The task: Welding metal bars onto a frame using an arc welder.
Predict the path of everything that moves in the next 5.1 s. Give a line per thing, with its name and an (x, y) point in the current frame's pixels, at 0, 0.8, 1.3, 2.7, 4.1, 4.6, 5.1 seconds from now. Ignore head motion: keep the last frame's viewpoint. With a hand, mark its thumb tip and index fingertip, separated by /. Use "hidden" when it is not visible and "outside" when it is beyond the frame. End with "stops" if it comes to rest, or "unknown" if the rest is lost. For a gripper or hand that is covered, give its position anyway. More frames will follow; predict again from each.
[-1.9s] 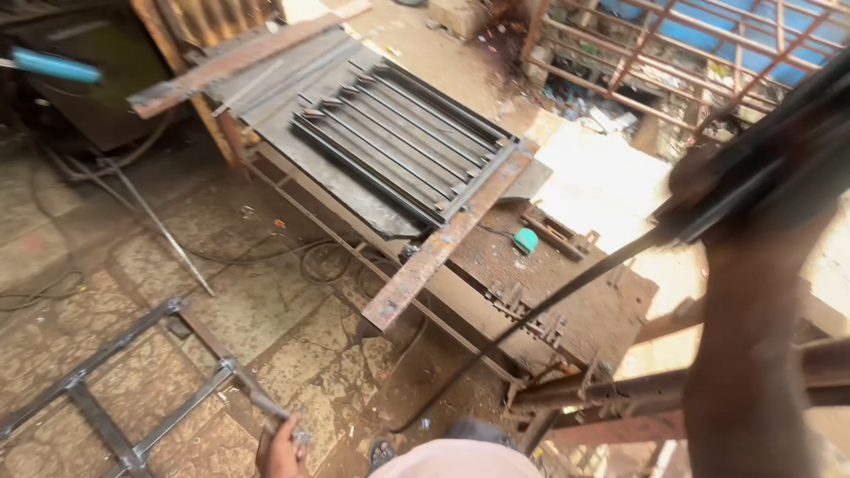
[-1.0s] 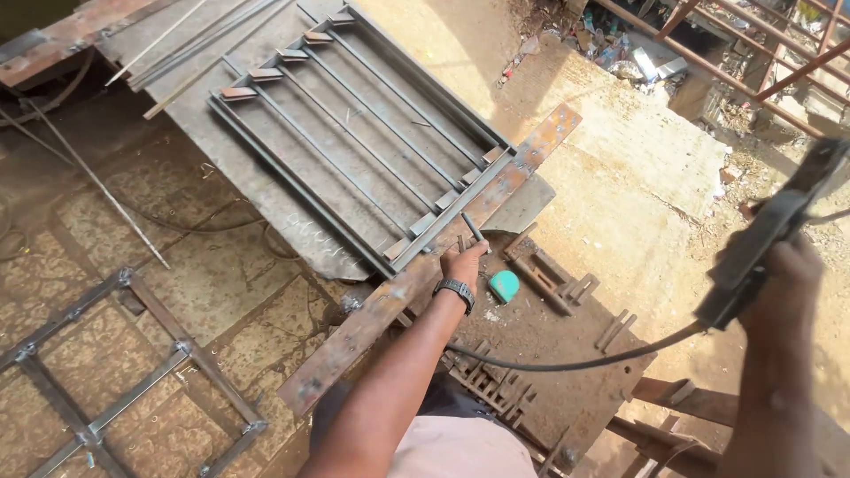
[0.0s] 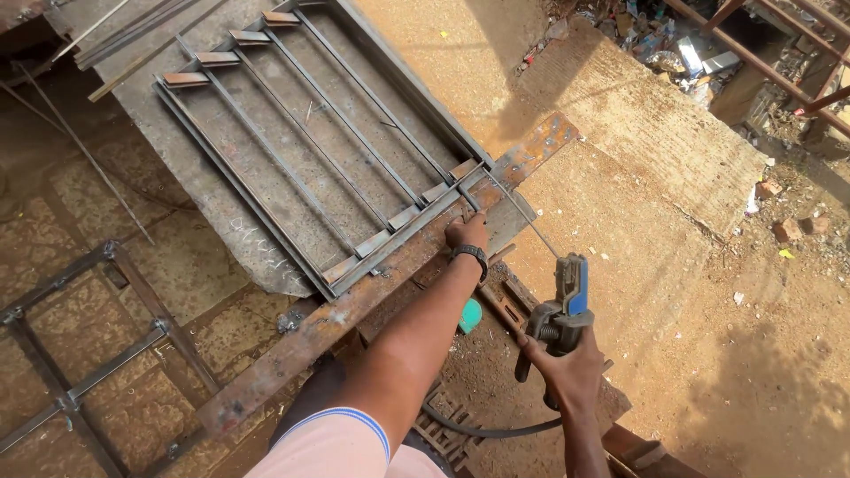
blue and black welding electrode holder: (564, 319) (547, 314) (560, 321) (539, 319) (516, 323) stops
right hand: (523, 342)/(562, 318) (506, 343)/(547, 306) (514, 357)/(556, 320) (498, 358)/(538, 322) (485, 365)/(540, 304) stops

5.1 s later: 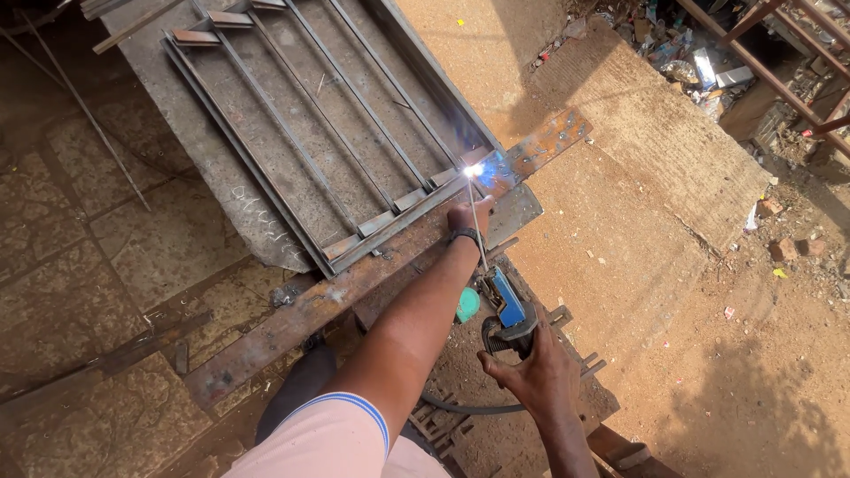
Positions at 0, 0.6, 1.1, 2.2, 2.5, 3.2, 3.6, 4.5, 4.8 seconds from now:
blue and black welding electrode holder: (513, 319) (511, 317) (514, 314) (544, 326) (512, 324) (483, 319) (486, 319) stops
short metal bar: hidden hidden hidden (455, 225) (429, 191) (467, 164) stops
left hand: (491, 198)/(484, 209) (490, 197)/(483, 206) (493, 197)/(482, 210) (471, 226)/(469, 234) (436, 193)/(446, 197) (473, 164)/(485, 173) stops
right hand: (479, 361)/(538, 299) (479, 359)/(539, 299) (480, 356)/(542, 297) (499, 365)/(561, 311) (479, 363)/(539, 305) (468, 353)/(505, 329) (468, 354)/(503, 331) stops

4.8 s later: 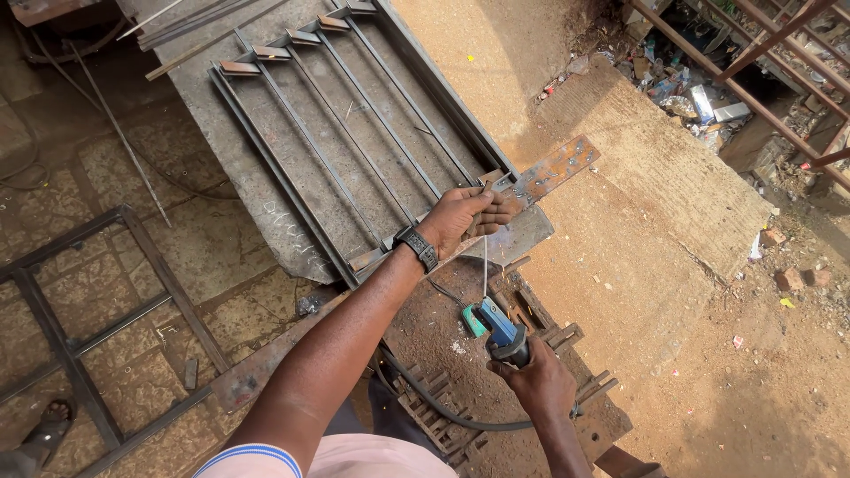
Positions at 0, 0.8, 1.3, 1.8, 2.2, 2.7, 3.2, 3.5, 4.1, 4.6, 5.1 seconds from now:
blue and black welding electrode holder: (505, 336) (504, 333) (505, 334) (508, 330) (540, 309) (529, 300) (527, 297) (527, 299) (525, 297) (519, 300) (526, 305)
short metal bar: (485, 190) (485, 191) (485, 192) (484, 194) (433, 151) (513, 192) (511, 208) (509, 215) (517, 220) (536, 228) (550, 255)
left hand: (489, 193)/(501, 202) (490, 195)/(502, 202) (489, 194)/(502, 204) (485, 192)/(500, 201) (439, 150)/(454, 152) (521, 185)/(536, 195) (521, 187)/(534, 202) (519, 192)/(533, 205) (527, 224)/(538, 220) (548, 232)/(566, 228) (563, 257)/(580, 254)
right hand: (488, 370)/(521, 354) (488, 369)/(521, 351) (488, 369)/(520, 351) (492, 367)/(523, 337) (516, 345)/(546, 335) (506, 334)/(539, 328) (503, 333)/(535, 327) (505, 330)/(534, 328) (501, 329)/(529, 321) (497, 327)/(527, 313) (501, 329)/(533, 318)

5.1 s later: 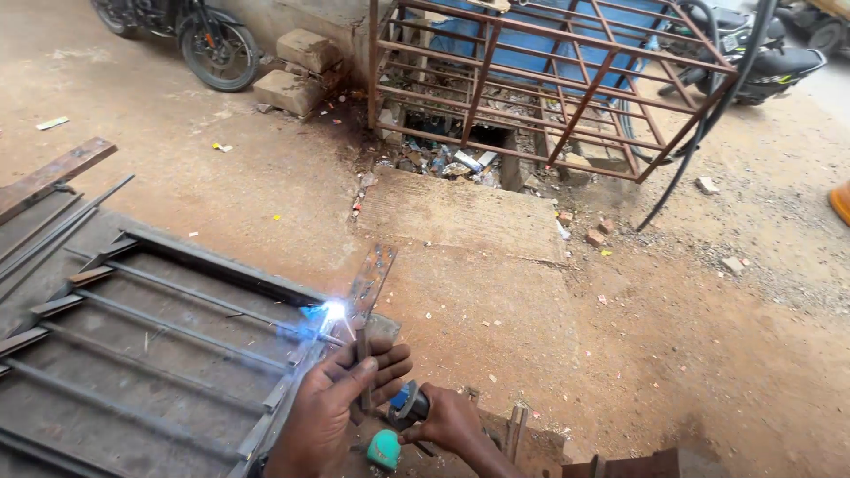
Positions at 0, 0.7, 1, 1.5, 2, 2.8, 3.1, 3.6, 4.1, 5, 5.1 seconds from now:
blue and black welding electrode holder: (409, 401) (418, 393) (418, 370) (438, 377) (480, 404) (436, 412) (433, 411) (436, 395) (431, 375) (423, 366) (424, 366)
short metal bar: (364, 365) (301, 432) outside outside (281, 456) (280, 444) stops
left hand: (373, 361)/(388, 345) (362, 377)/(377, 360) (276, 453)/(294, 426) outside (321, 441)/(320, 438) (310, 443)/(313, 442) (310, 440)/(316, 440) (312, 435)/(316, 438) (314, 435)/(319, 439) stops
right hand: (402, 441)/(423, 406) (407, 427)/(427, 394) (410, 420)/(424, 376) (426, 422)/(440, 376) (478, 447)/(478, 406) (441, 455)/(437, 418) (437, 450)/(435, 408) (437, 418)/(435, 398) (431, 392)/(431, 379) (429, 387)/(421, 368) (429, 388)/(424, 367)

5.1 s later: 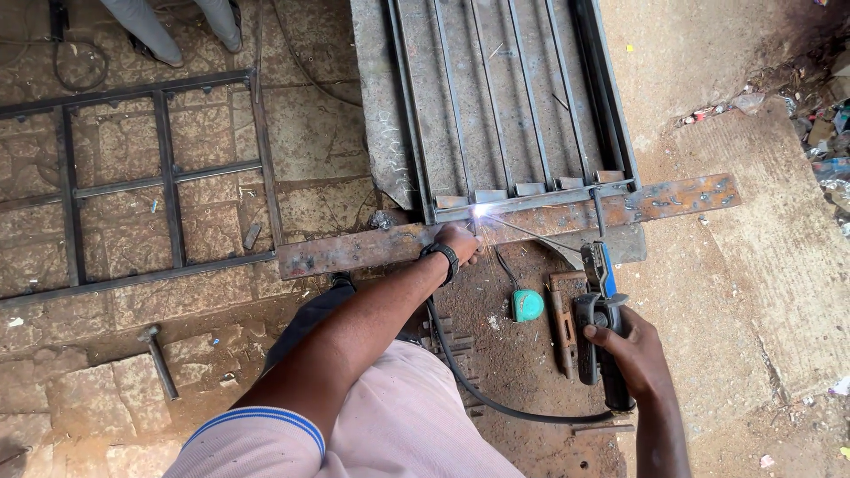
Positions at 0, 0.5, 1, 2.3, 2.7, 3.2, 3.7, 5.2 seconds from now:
blue and black welding electrode holder: (604, 316) (601, 316) (601, 320) (495, 338) (498, 333) (491, 330) (464, 320) (474, 310)
left hand: (481, 239)/(479, 248) (483, 238)/(479, 249) (511, 247)/(516, 254) (483, 299)/(518, 286) (483, 283)/(518, 271) (477, 277)/(511, 264) (477, 275)/(511, 264) (490, 258)/(522, 248)
right hand: (591, 333)/(598, 315) (587, 337)/(596, 317) (590, 337)/(599, 315) (457, 356)/(498, 338) (459, 355)/(502, 332) (453, 352)/(498, 331) (444, 353)/(492, 311) (463, 333)/(497, 297)

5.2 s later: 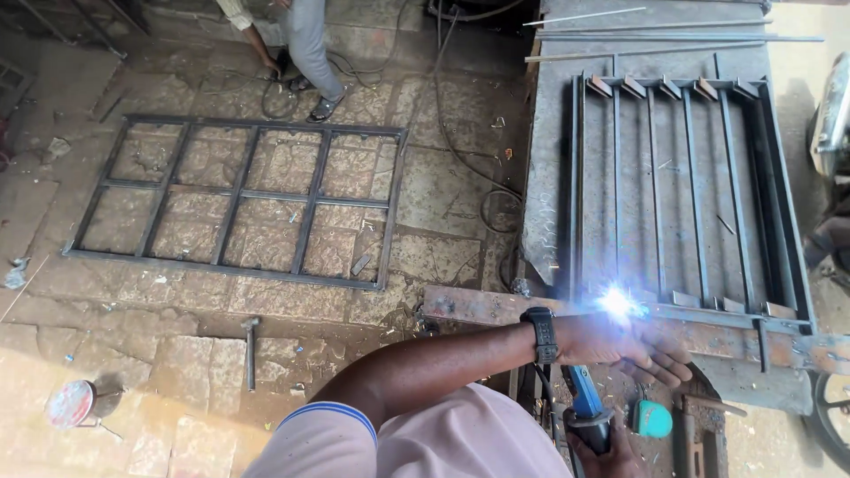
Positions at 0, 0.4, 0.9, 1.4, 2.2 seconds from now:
blue and black welding electrode holder: (587, 414) outside (677, 477) (698, 466) (717, 454)
left hand: (647, 359)/(682, 359) (492, 279)/(500, 266) (415, 299)/(425, 295) (349, 347)/(345, 337) (355, 412)/(350, 406)
right hand: (572, 437)/(615, 407) outside outside/(678, 471) (708, 458)/(686, 457) (734, 440)/(707, 447)

